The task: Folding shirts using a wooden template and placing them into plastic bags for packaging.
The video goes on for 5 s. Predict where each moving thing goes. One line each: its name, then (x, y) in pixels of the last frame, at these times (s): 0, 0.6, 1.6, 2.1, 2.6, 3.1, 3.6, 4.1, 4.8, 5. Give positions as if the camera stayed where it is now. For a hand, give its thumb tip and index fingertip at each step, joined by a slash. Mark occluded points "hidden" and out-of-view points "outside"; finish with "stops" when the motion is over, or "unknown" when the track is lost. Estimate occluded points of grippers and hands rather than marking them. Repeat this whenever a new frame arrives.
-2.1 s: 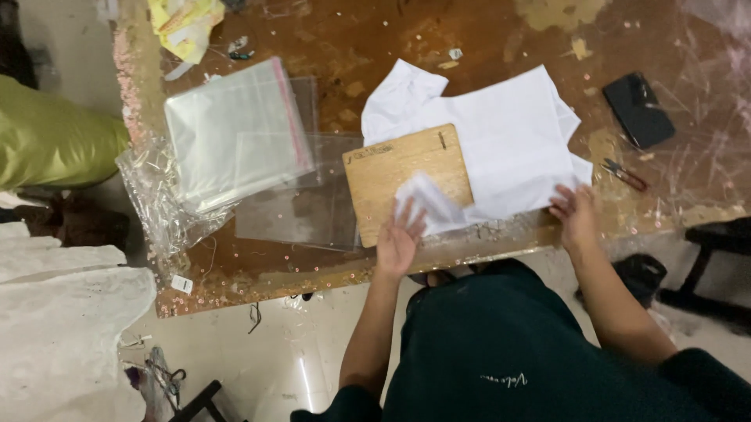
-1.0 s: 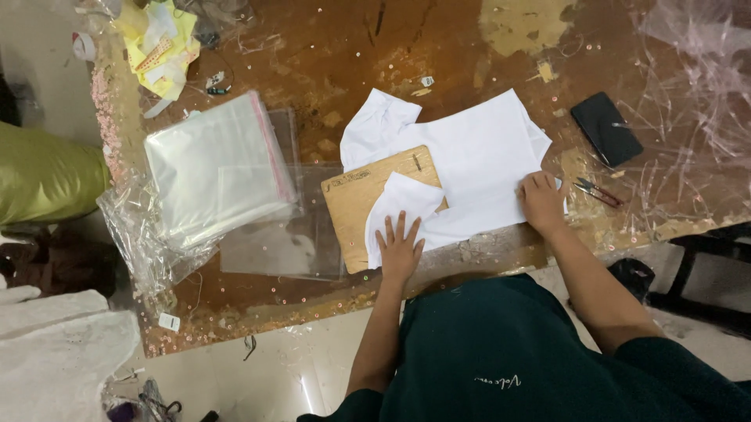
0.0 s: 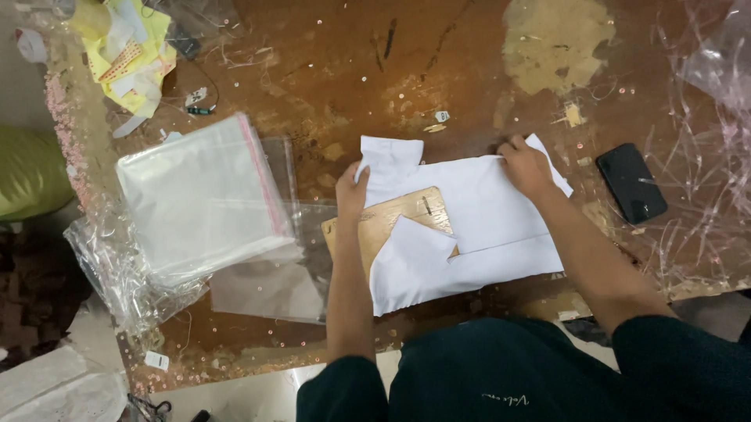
white short-sleeved shirt: (469, 223) (467, 248) (472, 240) (408, 260) (411, 261) (393, 258) (417, 252) stops
wooden folding board: (385, 240) (385, 240) (385, 240) (385, 240) (360, 254) (397, 253) (484, 265) (489, 268) (477, 280) (476, 285)
left hand: (370, 171)/(365, 165) (411, 267)/(404, 251) (558, 283)/(561, 256) (406, 309)/(409, 298) (383, 317)/(378, 323) (360, 329)/(347, 332) (396, 321)/(385, 309) (403, 323)/(382, 303) (360, 331)/(361, 327) (340, 368)/(338, 359)
right hand: (504, 163)/(505, 158) (513, 207)/(516, 188) (543, 167)/(536, 162) (374, 219)/(368, 214) (396, 218)/(392, 203) (448, 219)/(438, 213) (474, 236)/(473, 223) stops

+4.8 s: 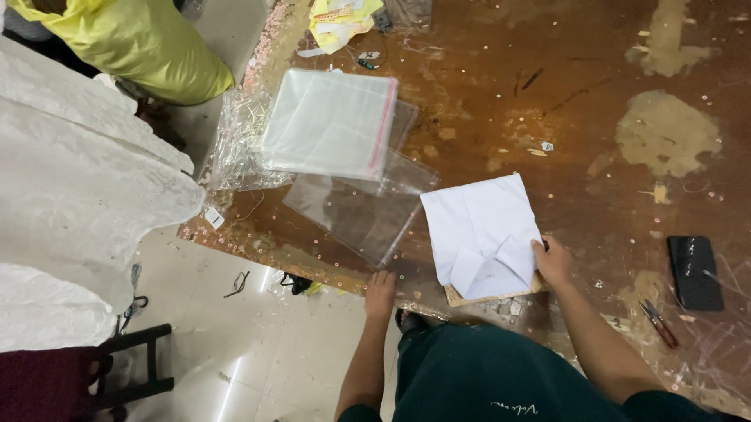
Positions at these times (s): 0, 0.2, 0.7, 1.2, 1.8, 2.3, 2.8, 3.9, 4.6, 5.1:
white short-sleeved shirt: (481, 234) (481, 235) (484, 235) (491, 232) (500, 237) (489, 235) (490, 253) (498, 247) (496, 255) (534, 269)
wooden folding board: (516, 290) (514, 291) (512, 291) (537, 279) (609, 379) (632, 250) (591, 163) stops
clear plastic bag: (358, 206) (358, 206) (358, 206) (358, 206) (358, 206) (358, 206) (358, 206) (358, 206) (365, 197) (407, 221)
clear plastic bag: hidden hidden hidden hidden hidden hidden hidden hidden (362, 194) (398, 217)
left hand: (392, 281)/(394, 278) (357, 304)/(358, 296) (374, 269)/(372, 268) (463, 237)/(465, 223) (480, 240)/(481, 224) (502, 285)/(503, 255) (486, 294)/(486, 272) (504, 285)/(503, 263) (399, 241)/(395, 242) (440, 267)/(439, 261)
right hand: (535, 240)/(540, 239) (535, 242)/(539, 239) (544, 275)/(548, 279) (509, 295)/(505, 297) outside (666, 308)/(660, 296) (593, 223)/(609, 232) (495, 255)/(488, 260) (495, 260)/(504, 266) (534, 272)/(542, 279)

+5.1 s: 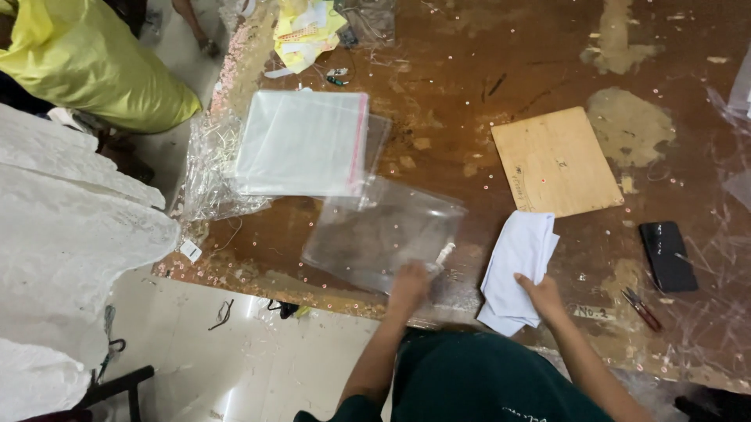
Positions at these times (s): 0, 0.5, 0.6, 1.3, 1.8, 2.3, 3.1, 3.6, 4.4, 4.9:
white short-sleeved shirt: (516, 272) (503, 270) (500, 271) (506, 269) (535, 291) (557, 303) (501, 294) (476, 243) (456, 232) (452, 245)
clear plastic bag: (387, 237) (350, 218) (349, 220) (395, 234) (425, 246) (427, 237) (452, 223) (456, 221) (465, 232) (446, 245)
clear plastic bag: (378, 234) (347, 216) (345, 218) (337, 215) stops
left hand: (425, 280)/(424, 274) (387, 258)/(380, 254) (381, 255)/(378, 253) (436, 270)/(433, 269) (475, 304)/(477, 284) (480, 262)/(484, 246) (487, 280)/(498, 272) (530, 303)/(540, 295) (540, 333)/(548, 323) (491, 319)/(492, 293)
right hand: (517, 275)/(525, 281) (504, 275)/(511, 280) (500, 275)/(508, 280) (505, 275)/(513, 281) (535, 298)/(539, 309) (556, 320)/(564, 326) (508, 313)/(506, 302) (496, 298)/(505, 294) (470, 272)/(478, 261) (481, 266)/(491, 240)

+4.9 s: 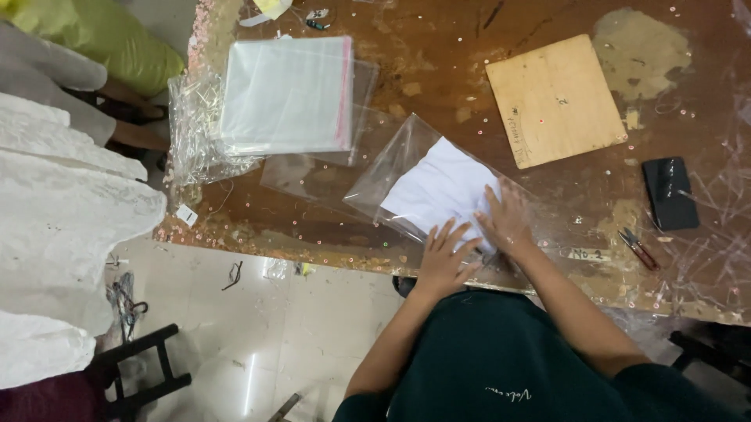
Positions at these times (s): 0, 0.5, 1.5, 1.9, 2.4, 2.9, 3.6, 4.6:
white short-sleeved shirt: (444, 193) (444, 205) (445, 209) (420, 191) (455, 188) (453, 193) (483, 197) (456, 183)
clear plastic bag: (437, 193) (433, 197) (430, 199) (409, 184) (445, 162) (448, 161) (469, 175) (452, 168)
left hand: (481, 265)/(483, 239) (440, 261)/(433, 244) (429, 259)/(402, 246) (424, 238)/(413, 236) (481, 228)/(479, 208) (441, 220)/(427, 221) (450, 211)/(432, 210) (424, 195)/(428, 198)
right hand: (475, 214)/(485, 186) (446, 279)/(441, 253) (464, 262)/(460, 233) (445, 233)/(442, 208) (489, 250)/(488, 251) (503, 210)/(510, 210) (527, 225)/(523, 224) (475, 209)/(470, 192)

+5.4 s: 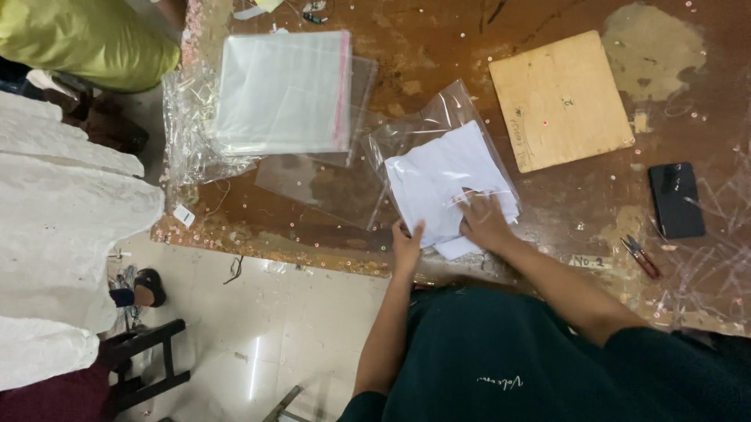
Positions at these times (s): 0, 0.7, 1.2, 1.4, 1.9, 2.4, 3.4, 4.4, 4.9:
white short-sleeved shirt: (448, 188) (451, 186) (449, 185) (435, 168) (435, 166) (460, 178) (454, 180) (453, 181) (456, 187)
clear plastic bag: (441, 173) (444, 174) (442, 173) (439, 168) (445, 174) (465, 187) (458, 192) (454, 181) (457, 187)
left hand: (419, 221)/(403, 222) (472, 272)/(466, 248) (440, 240)/(448, 220) (437, 240)/(448, 221) (440, 240)/(448, 221) (431, 262)/(429, 257) (405, 249)/(407, 246) (406, 244)/(403, 247) (445, 262)/(445, 234)
right hand: (461, 226)/(453, 204) (448, 236)/(438, 232) (453, 250)/(448, 228) (442, 221)/(440, 204) (472, 203)/(483, 175) (453, 266)/(453, 257) unknown

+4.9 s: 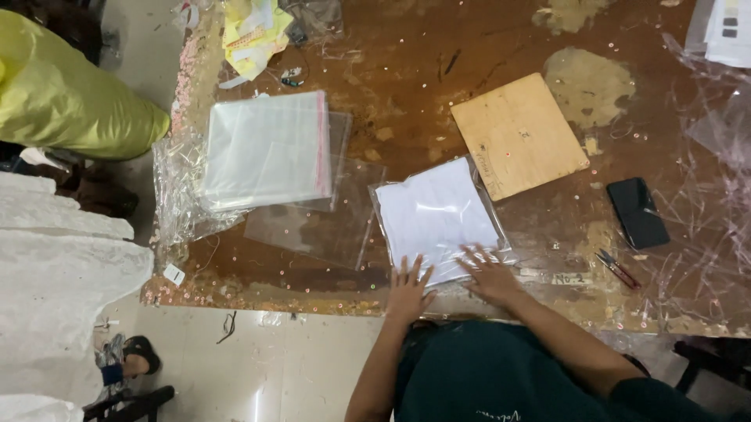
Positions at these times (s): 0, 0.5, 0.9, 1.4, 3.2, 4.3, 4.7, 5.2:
white short-sleeved shirt: (439, 220) (435, 248) (454, 246) hidden hidden hidden hidden hidden
clear plastic bag: (440, 220) (437, 248) (456, 246) hidden hidden hidden hidden hidden
left hand: (438, 294)/(435, 267) (471, 321)/(474, 300) (500, 318)/(499, 300) (583, 389)/(600, 382) outside outside outside (529, 373)/(519, 372)
right hand: (461, 288)/(453, 260) (462, 239)/(466, 216) (465, 198)/(465, 199) (594, 333)/(581, 336) outside outside outside (742, 409)/(749, 415)

